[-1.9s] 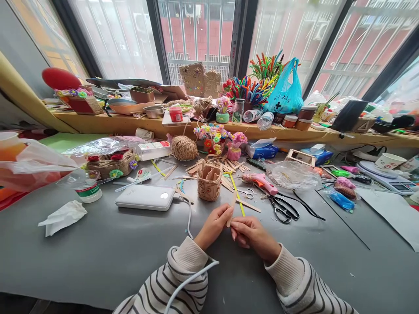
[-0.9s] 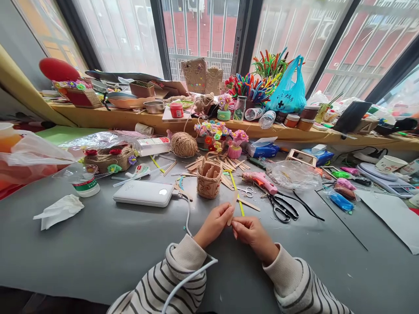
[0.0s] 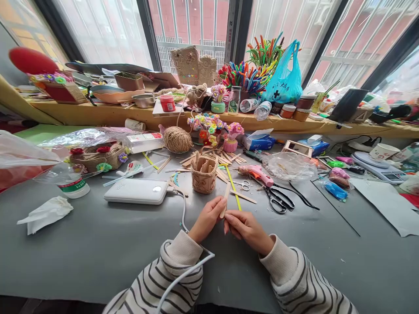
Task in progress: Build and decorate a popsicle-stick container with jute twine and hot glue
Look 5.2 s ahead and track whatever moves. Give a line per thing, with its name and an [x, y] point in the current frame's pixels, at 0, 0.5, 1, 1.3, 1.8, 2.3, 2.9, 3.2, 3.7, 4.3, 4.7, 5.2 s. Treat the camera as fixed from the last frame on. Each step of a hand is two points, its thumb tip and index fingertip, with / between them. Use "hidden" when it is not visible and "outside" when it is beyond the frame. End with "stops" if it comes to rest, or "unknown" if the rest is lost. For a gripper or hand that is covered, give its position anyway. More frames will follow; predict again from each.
wooden popsicle stick: [225, 201] [228, 200] [226, 200] [225, 198] [225, 199] [224, 199] [225, 193] [226, 195] [224, 190] [229, 183] [227, 184] [232, 186]
small silver scissors: [241, 184] [241, 184] [241, 184] [241, 184] [241, 184] [241, 184] [242, 184] [242, 191] [246, 188] [248, 197] [237, 210] [235, 216]
left hand: [229, 199]/[222, 212] [230, 200]/[223, 213] [228, 198]/[223, 212] [227, 197]/[222, 212] [228, 198]/[223, 213] [226, 199]/[222, 216] [228, 199]/[227, 210] [228, 200]/[229, 209] [226, 196]/[229, 201] [230, 186]/[230, 198] [229, 184]/[225, 201] [232, 188]/[227, 204]
right hand: [226, 215]/[225, 231] [225, 214]/[231, 234] [226, 216]/[230, 231] [228, 211]/[225, 223] [227, 208]/[227, 221] [246, 192]/[243, 195] [247, 188]/[245, 187] [248, 197]/[248, 197] [246, 192]/[247, 194] [240, 202]/[243, 210] [232, 218]/[235, 226] [224, 221]/[237, 228]

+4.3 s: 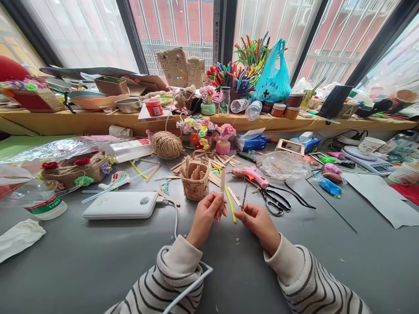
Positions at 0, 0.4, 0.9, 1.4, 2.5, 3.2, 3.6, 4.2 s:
wooden popsicle stick: [222, 189] [220, 191] [225, 193] [226, 193] [228, 194] [228, 194] [228, 194] [231, 198]
small silver scissors: [244, 203] [232, 218] [231, 224] [233, 223] [235, 221] [236, 221] stops
left hand: [224, 193]/[225, 205] [222, 191]/[219, 209] [225, 196]/[221, 212] [227, 197]/[222, 214] [229, 198]/[225, 215] unknown
right hand: [234, 209]/[239, 217] [227, 229]/[231, 235] [219, 232]/[233, 237] [218, 231]/[237, 234] [222, 225]/[241, 232] [223, 226]/[242, 232] [224, 226]/[242, 231] [225, 223]/[245, 229]

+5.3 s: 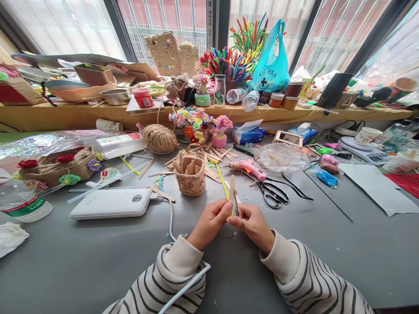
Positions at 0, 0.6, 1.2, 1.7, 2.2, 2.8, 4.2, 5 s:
wooden popsicle stick: [231, 196] [233, 198] [232, 197] [234, 200] [232, 197] [234, 200] [227, 203] [218, 194]
small silver scissors: [237, 210] [237, 210] [237, 208] [239, 206] [240, 207] [241, 206] [239, 207] [243, 197]
left hand: [234, 203]/[225, 219] [234, 204]/[226, 221] [232, 201]/[226, 219] [235, 204]/[228, 221] [234, 202]/[226, 220] [236, 205]/[228, 222] [230, 199]/[226, 218] [221, 194]/[223, 206]
right hand: [226, 219]/[244, 223] [229, 218]/[241, 224] [234, 214]/[232, 226] [232, 212]/[238, 222] [230, 212]/[245, 221] [231, 212]/[245, 220] [229, 215]/[244, 222] [231, 204]/[234, 206]

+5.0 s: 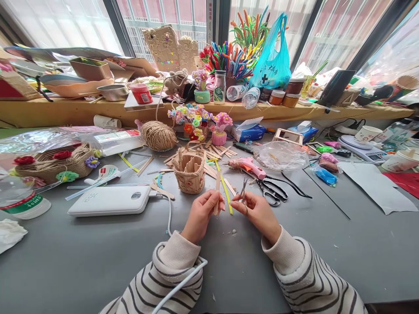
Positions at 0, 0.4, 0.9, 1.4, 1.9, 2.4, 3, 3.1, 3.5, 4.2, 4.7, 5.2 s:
wooden popsicle stick: [217, 192] [205, 187] [204, 191] [205, 197] [202, 194] [208, 189] [220, 201] [222, 202] [222, 202] [220, 198] [222, 206] [222, 202]
small silver scissors: [242, 194] [253, 189] [238, 198] [237, 196] [241, 200] [249, 194] [243, 191] [243, 192] [245, 188] [239, 184] stops
left hand: [220, 192]/[222, 203] [209, 189]/[210, 198] [217, 191]/[217, 192] [221, 195]/[217, 202] [215, 190]/[215, 191] [212, 189]/[219, 198] [225, 202]/[221, 210] [226, 203]/[222, 210] [225, 198]/[226, 209] [221, 197]/[219, 207] [227, 201]/[223, 212] [224, 197]/[219, 211]
right hand: [230, 202]/[233, 203] [242, 192]/[250, 192] [227, 209]/[236, 209] [229, 208]/[244, 207] [230, 210]/[241, 208] [234, 204]/[244, 200] [245, 198]/[243, 192] [246, 198]/[243, 192] [246, 196]/[241, 188] [224, 187]/[226, 195] [227, 194]/[231, 206] [225, 191]/[230, 203]

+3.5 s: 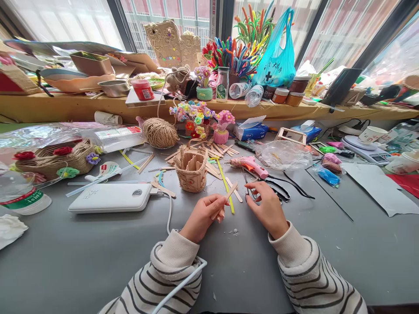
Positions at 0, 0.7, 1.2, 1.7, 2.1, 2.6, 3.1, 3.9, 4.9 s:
wooden popsicle stick: [225, 201] [222, 197] [224, 205] [224, 201] [221, 204] [220, 208] [218, 214] [218, 210] [222, 203]
left hand: [228, 197]/[227, 208] [223, 196]/[221, 206] [229, 200]/[225, 211] [226, 197]/[220, 210] [225, 198]/[221, 212] [227, 198]/[220, 211] [226, 202]/[221, 215] [224, 197]/[219, 211] [225, 197]/[220, 210]
right hand: [248, 195]/[243, 187] [227, 186]/[228, 194] [230, 193]/[233, 205] [227, 190]/[232, 202] [230, 190]/[227, 204] [228, 191]/[233, 202] [234, 188]/[230, 207] [231, 187]/[229, 201] [229, 194]/[226, 201]

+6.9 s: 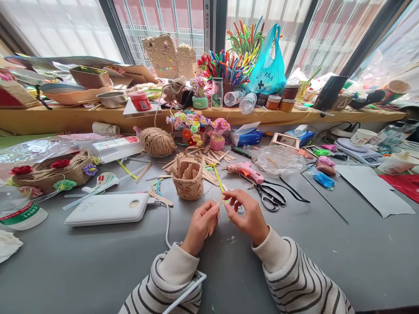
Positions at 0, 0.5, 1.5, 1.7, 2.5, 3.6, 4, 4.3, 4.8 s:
wooden popsicle stick: [217, 212] [218, 210] [217, 210] [217, 210] [218, 214] [220, 222] stops
left hand: [220, 205]/[216, 217] [222, 205]/[217, 218] [221, 204]/[217, 218] [221, 204]/[217, 219] [221, 206]/[218, 219] [226, 208]/[226, 224] stops
right hand: [227, 205]/[221, 197] [228, 202]/[218, 195] [229, 201]/[219, 197] [228, 202]/[218, 197] [229, 200]/[221, 199] [234, 198]/[233, 207] [237, 194]/[235, 203] [232, 196]/[234, 207] [232, 197]/[234, 209]

